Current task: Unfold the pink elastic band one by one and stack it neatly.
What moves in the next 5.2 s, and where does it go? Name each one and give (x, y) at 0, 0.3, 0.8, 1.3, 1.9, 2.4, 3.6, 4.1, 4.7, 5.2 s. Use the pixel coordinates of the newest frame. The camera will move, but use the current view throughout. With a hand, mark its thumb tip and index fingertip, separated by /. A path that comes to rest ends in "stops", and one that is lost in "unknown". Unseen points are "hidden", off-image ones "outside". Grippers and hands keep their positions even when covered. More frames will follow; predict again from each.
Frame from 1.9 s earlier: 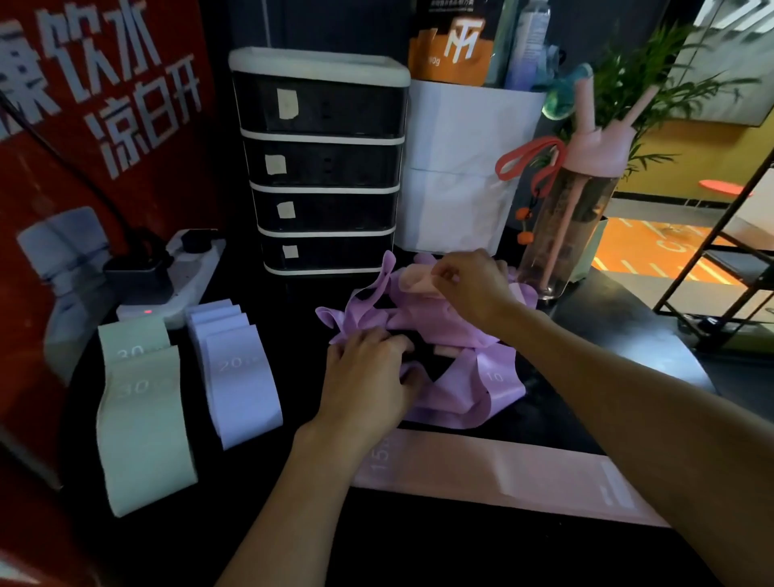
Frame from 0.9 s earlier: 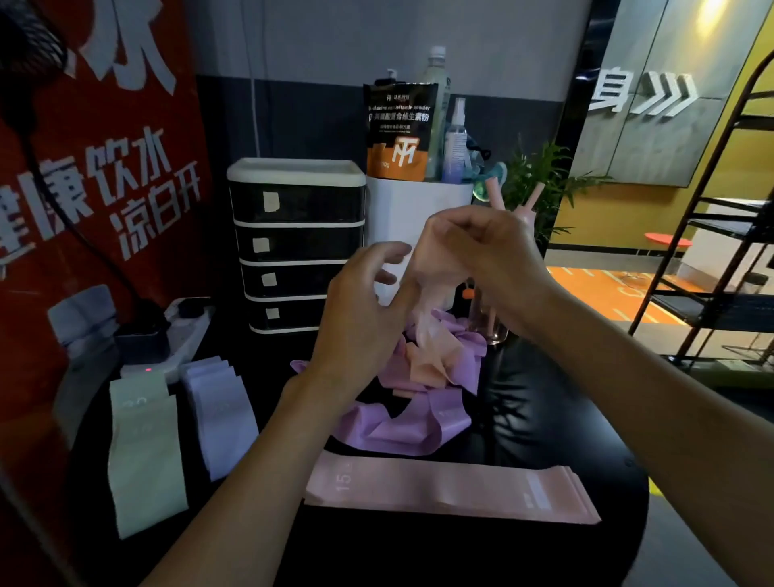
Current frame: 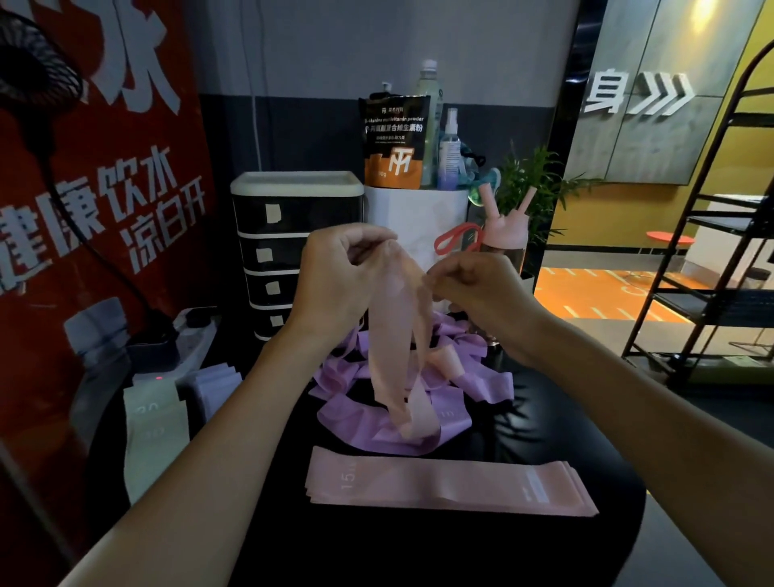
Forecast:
pink elastic band: (394, 339) (407, 341) (407, 346) (414, 318) (400, 326) (412, 334) (402, 345) (376, 348) (399, 353) (397, 365)
left hand: (392, 245)/(398, 233) (385, 244)/(401, 244) (388, 269)/(390, 244) (405, 258)/(389, 223) (400, 216)/(419, 228) (364, 223)/(388, 255) (401, 255)/(397, 239) (375, 234)/(372, 229) (409, 263)/(405, 237) (412, 244)/(408, 245)
right hand: (432, 285)/(424, 287) (426, 270)/(416, 274) (430, 275)/(423, 255) (434, 241)/(430, 250) (417, 260)/(392, 242) (423, 244)/(430, 225) (413, 254)/(431, 234) (413, 280)/(407, 280) (426, 253)/(423, 256) (392, 280)/(422, 250)

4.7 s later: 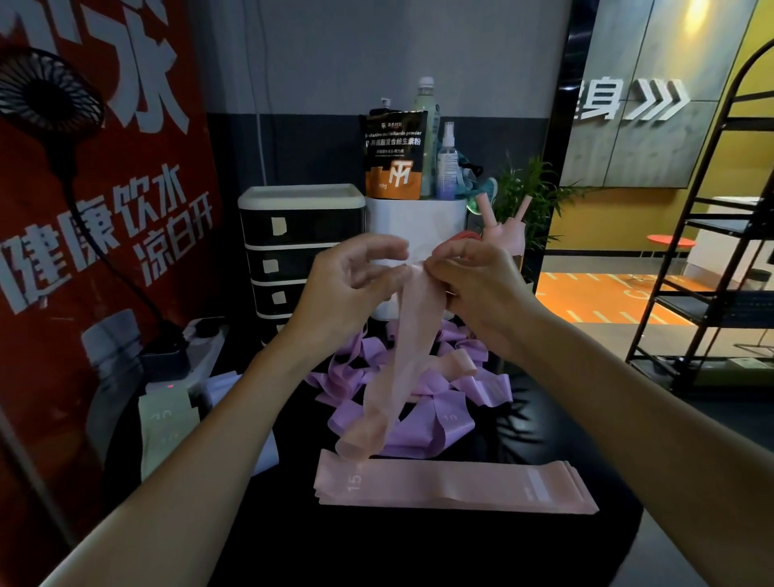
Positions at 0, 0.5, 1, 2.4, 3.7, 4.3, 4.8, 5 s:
pink elastic band: (402, 357) (400, 368) (406, 350) (409, 335) (403, 355) (433, 359) (422, 317) (425, 318)
left hand: (410, 271)/(405, 247) (412, 253)/(408, 254) (387, 255)/(393, 248) (401, 241)/(401, 230) (372, 310)/(393, 293) (423, 344)/(410, 351) (420, 312)/(405, 325) (415, 315)/(399, 329)
right hand: (426, 262)/(423, 265) (394, 288)/(421, 259) (422, 293)/(413, 292) (409, 267)/(412, 249) (439, 349)/(446, 340) (437, 336)/(448, 321) (421, 329)/(437, 342) (435, 326)/(439, 341)

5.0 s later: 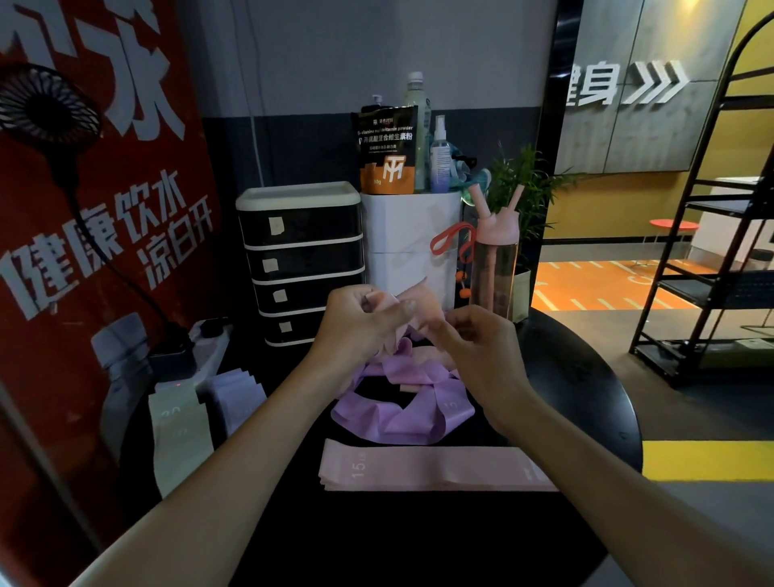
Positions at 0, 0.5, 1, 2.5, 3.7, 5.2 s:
pink elastic band: (418, 307) (421, 316) (415, 305) (415, 308) (422, 320) (383, 334)
left hand: (409, 305)/(393, 319) (405, 308)/(385, 330) (421, 288)/(404, 318) (415, 290)/(393, 324) (419, 301)/(401, 326) (288, 278)/(284, 280)
right hand: (429, 315)/(433, 329) (437, 315)/(429, 314) (421, 310)/(443, 345) (420, 320)/(450, 318) (443, 319)/(444, 332) (478, 366)/(466, 371)

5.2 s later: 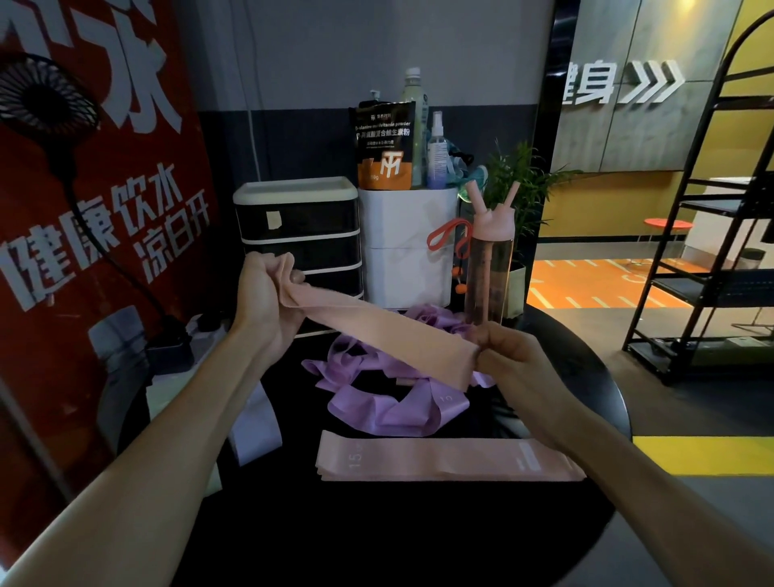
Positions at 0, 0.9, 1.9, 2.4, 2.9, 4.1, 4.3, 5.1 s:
pink elastic band: (380, 327) (425, 357) (408, 351) (433, 348) (452, 385) (449, 445) (447, 455) (443, 458)
left hand: (286, 271)/(282, 273) (413, 251)/(384, 242) (400, 228)/(391, 255) (413, 339)/(409, 357) (428, 414)/(427, 375) (349, 423)/(360, 400) (350, 422)/(354, 413) (341, 435)/(348, 433)
right hand: (473, 358)/(461, 364) (422, 284)/(428, 290) (406, 268)/(407, 257) (467, 270)/(470, 254) (525, 304)/(534, 284) (560, 424)/(555, 410) (559, 431)/(559, 417) (557, 445)/(550, 433)

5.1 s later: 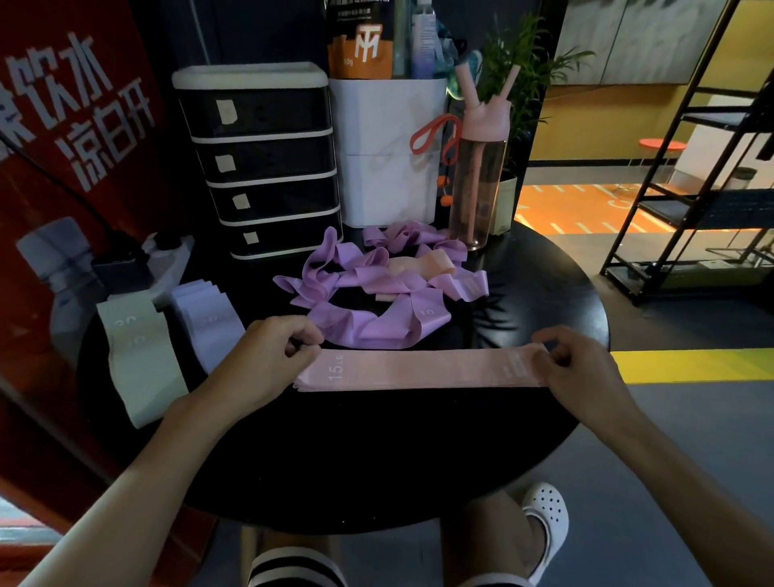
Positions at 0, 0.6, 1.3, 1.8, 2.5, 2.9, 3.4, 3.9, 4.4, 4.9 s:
pink elastic band: (424, 264) (424, 264) (424, 264) (413, 250) (416, 179) (424, 133) (448, 143) (425, 195) (424, 195) (423, 172)
left hand: (317, 349)/(324, 347) (384, 376)/(387, 374) (413, 313)/(406, 289) (413, 311)/(407, 291) (404, 274)/(412, 264) (419, 182)/(416, 171) (430, 191)/(427, 196) (428, 159)/(431, 156) (425, 122)/(438, 159) (403, 119)/(418, 123)
right hand: (538, 353)/(531, 342) (473, 362)/(464, 353) (445, 269)/(441, 273) (439, 261)/(444, 269) (469, 161)/(462, 165) (467, 92)/(460, 83) (510, 104)/(503, 98) (439, 168)/(436, 166) (453, 125)/(431, 158) (412, 189)/(408, 178)

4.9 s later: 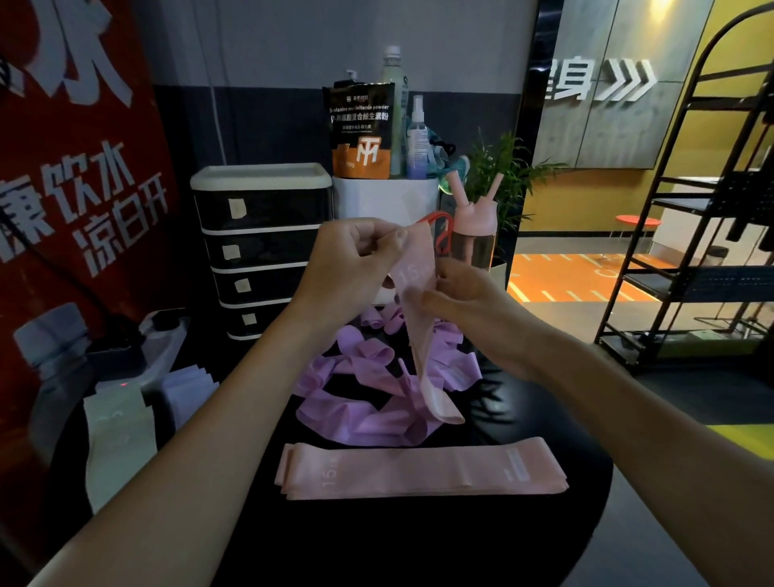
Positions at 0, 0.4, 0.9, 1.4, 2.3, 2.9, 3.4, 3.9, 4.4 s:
pink elastic band: (420, 317) (419, 311) (405, 371) (423, 444) (423, 471) (429, 475) (429, 463) (424, 471) (415, 471)
stack of pink elastic bands: (423, 477) (423, 477) (423, 477) (423, 477) (424, 480) (429, 483) (429, 460) (424, 467) (416, 480)
left hand: (400, 235)/(414, 239) (348, 224)/(365, 223) (280, 304)/(292, 305) (286, 419)/(294, 423) (313, 472)/(310, 439) (323, 468)/(324, 458) (320, 462)/(324, 461) (311, 473)/(315, 471) (292, 460)/(291, 442)
right hand: (408, 294)/(404, 280) (421, 329)/(411, 319) (497, 412)/(465, 381) (529, 429)/(525, 428) (522, 467)/(513, 419) (531, 462)/(530, 455) (534, 448)/(531, 451) (540, 454)/(534, 448) (534, 446)/(528, 427)

